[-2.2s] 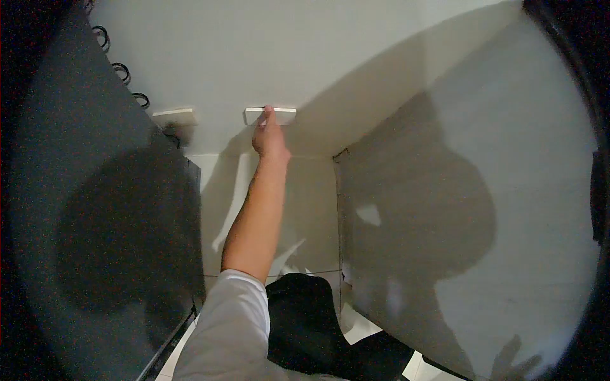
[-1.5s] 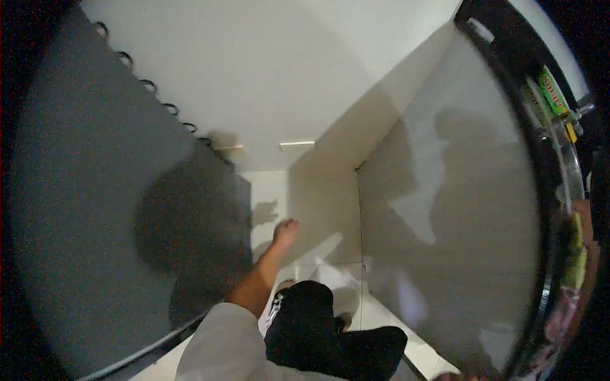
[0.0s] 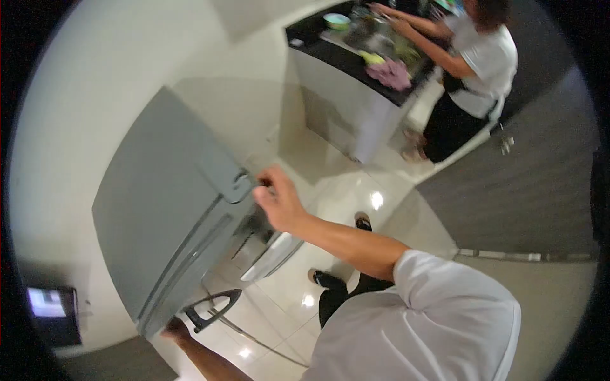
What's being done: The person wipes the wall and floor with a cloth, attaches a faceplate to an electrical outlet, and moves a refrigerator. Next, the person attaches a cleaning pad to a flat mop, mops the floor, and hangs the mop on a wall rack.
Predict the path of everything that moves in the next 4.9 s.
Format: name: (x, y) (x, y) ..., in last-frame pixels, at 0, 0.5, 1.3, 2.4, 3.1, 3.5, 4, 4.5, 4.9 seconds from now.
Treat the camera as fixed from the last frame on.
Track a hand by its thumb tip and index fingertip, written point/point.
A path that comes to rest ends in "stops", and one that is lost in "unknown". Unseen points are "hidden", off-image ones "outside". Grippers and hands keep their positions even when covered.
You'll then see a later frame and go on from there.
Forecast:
small gray refrigerator: (186, 219) (212, 207) (277, 149) (277, 126) (275, 126) (276, 112) (293, 115) stops
left hand: (157, 317)/(158, 307) (214, 280)/(216, 275) (243, 257)/(245, 245) (238, 190)/(247, 175) (233, 195)/(237, 182) (226, 194)/(225, 181) (251, 194)/(228, 183) (313, 361)/(314, 362) (232, 329)/(235, 328)
right hand: (253, 189)/(260, 180) (334, 195)/(345, 193) (422, 58)/(411, 69) (408, 31)/(392, 33) (402, 30)/(388, 28) (390, 90)/(398, 78) (345, 122)/(373, 84) (198, 140)/(201, 110) (227, 115)/(236, 97)

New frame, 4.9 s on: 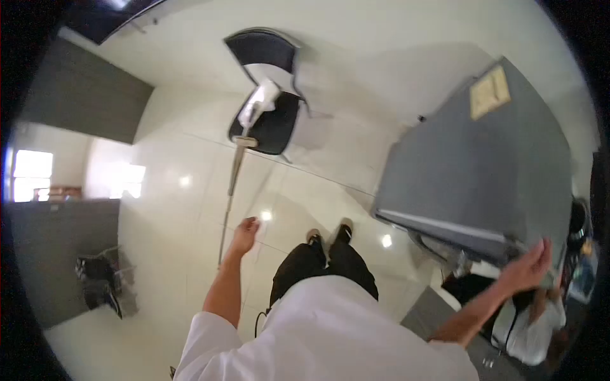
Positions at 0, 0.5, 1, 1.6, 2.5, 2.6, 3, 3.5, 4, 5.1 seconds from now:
beige flat mop with metal handle: (243, 143) (243, 141) (239, 154) (172, 218) (192, 163) (197, 161) (207, 155) (184, 182) (177, 210) (137, 229)
gray and white mop pad: (284, 103) (284, 103) (284, 103) (284, 103) (284, 103) (284, 103) (288, 101) (219, 63) (117, 117) hidden
left hand: (255, 222)/(253, 219) (236, 185)/(225, 178) (231, 173)/(229, 171) (189, 231)/(192, 227) (187, 191)/(188, 193) (188, 192)/(190, 197) (202, 199)/(199, 201) (184, 210)/(185, 208) (176, 243)/(173, 228) (132, 278)/(143, 233)
right hand: (541, 242)/(546, 236) (544, 253)/(554, 254) (436, 215)/(458, 220) (211, 208)/(219, 187) (290, 132)/(295, 142) (298, 116)/(301, 128) (302, 97)/(302, 100) (215, 56)/(213, 52) (101, 119)/(96, 116) unknown

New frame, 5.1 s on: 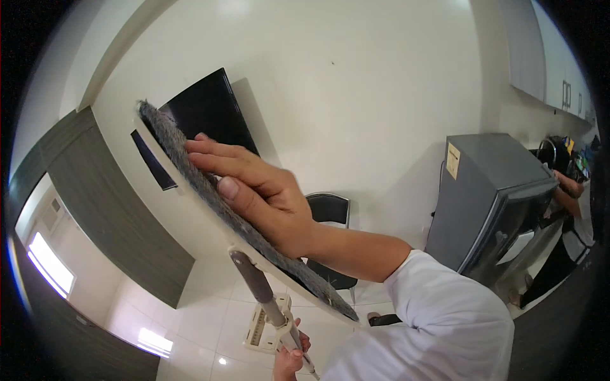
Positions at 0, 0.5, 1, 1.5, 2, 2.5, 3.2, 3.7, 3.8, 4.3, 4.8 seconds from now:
beige flat mop with metal handle: (278, 322) (278, 315) (273, 317) (281, 315) (217, 352) outside outside hidden hidden outside hidden
gray and white mop pad: (238, 224) (193, 240) (167, 225) (209, 244) (148, 308) (157, 361) hidden hidden hidden hidden hidden
black chair with metal frame: (332, 243) (332, 243) (332, 243) (332, 243) (332, 243) (320, 236) (304, 250) (231, 326) (216, 347) outside outside
left hand: (297, 349)/(295, 319) (290, 350)/(295, 315) (279, 356)/(295, 331) (288, 350)/(298, 320) (251, 353)/(237, 343) (235, 369)/outside outside outside unknown
right hand: (228, 189)/(190, 149) (242, 312)/(185, 217) (318, 339)/(234, 230) (145, 276)/(128, 166) (256, 185)/(256, 169) (322, 201)/(328, 191) (310, 218)/(303, 214) (221, 283)/(215, 281) (204, 303)/(198, 300) (139, 367)/(138, 363) outside

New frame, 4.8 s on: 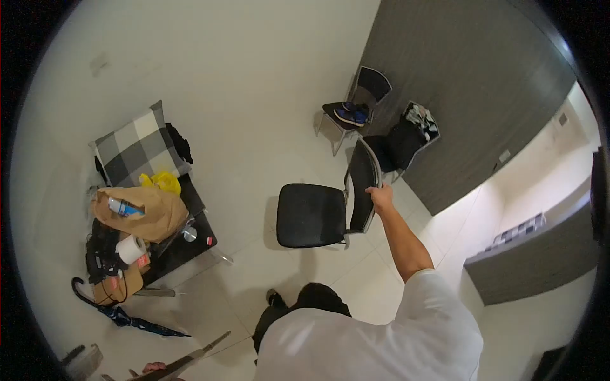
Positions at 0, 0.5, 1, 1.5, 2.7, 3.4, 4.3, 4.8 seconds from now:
beige flat mop with metal handle: (167, 370) (139, 341) (126, 300) (165, 358) outside outside outside outside
gray and white mop pad: (72, 355) hidden hidden hidden hidden hidden hidden outside
black chair with metal frame: (330, 208) (322, 153) (324, 143) (280, 122) hidden hidden hidden hidden
left hand: outside/(144, 365) (175, 307)/(150, 312) (162, 254)/(133, 287) (183, 337)/(169, 329) outside (337, 340)/(347, 323) unknown
right hand: (369, 187)/(374, 180) (356, 133)/(356, 129) (351, 117)/(355, 117) (192, 184)/(180, 179) outside outside unknown

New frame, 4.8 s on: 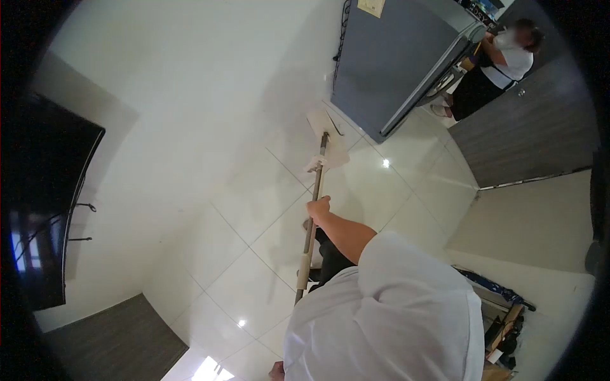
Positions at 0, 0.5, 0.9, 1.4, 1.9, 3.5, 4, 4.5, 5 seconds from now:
beige flat mop with metal handle: (317, 176) (311, 201) (314, 201) (305, 173) (299, 182) hidden (260, 204) (261, 223) (257, 230)
gray and white mop pad: (334, 126) (309, 168) (309, 168) (309, 168) (309, 168) hidden (316, 120) (316, 116) (321, 121)
left hand: (286, 363)/(279, 362) (285, 374)/(277, 371) (273, 377)/(264, 375) (281, 366)/(273, 367) (301, 260)/(280, 255) unknown
right hand: (309, 201)/(322, 197) (302, 229)/(315, 219) (303, 220)/(304, 223) (298, 191)/(289, 203) (287, 213)/(300, 217) unknown

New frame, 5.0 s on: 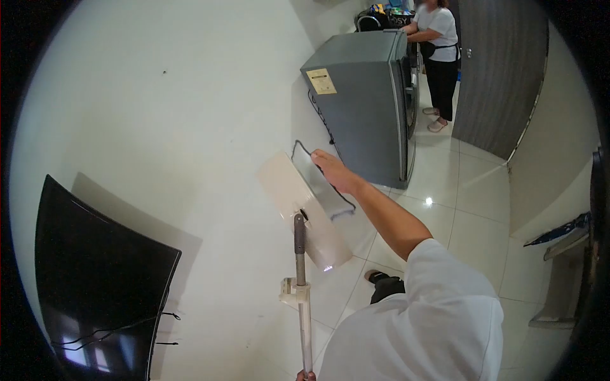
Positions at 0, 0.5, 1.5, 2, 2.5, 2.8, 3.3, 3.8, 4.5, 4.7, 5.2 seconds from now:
beige flat mop with metal handle: (301, 292) (305, 287) (242, 245) (236, 243) (253, 238) (268, 241) (239, 247) (284, 271) (288, 260) (285, 262) (258, 252)
gray and white mop pad: (321, 183) (316, 187) (187, 134) (189, 146) (188, 128) (192, 79) (298, 176) (279, 105) (211, 84) (190, 53) (168, 77)
left hand: (303, 372)/(309, 374) (305, 367)/(311, 370) (309, 339)/(316, 329) (302, 336)/(313, 327) (298, 334)/(309, 330) (308, 336)/(319, 336) (303, 334)/(317, 330) (311, 346)/(311, 344) (308, 337)/(300, 335) (312, 337)/(303, 335) (312, 343)/(317, 338)
right hand: (314, 153)/(310, 161) (302, 163)/(296, 171) (188, 220)/(165, 180) (261, 230)/(200, 227) (168, 165)/(162, 150) (123, 71)/(147, 64) (264, 131)/(267, 123) (208, 95)/(221, 99) (175, 85)/(202, 100) (170, 75)/(162, 108) (133, 122)/(129, 113)

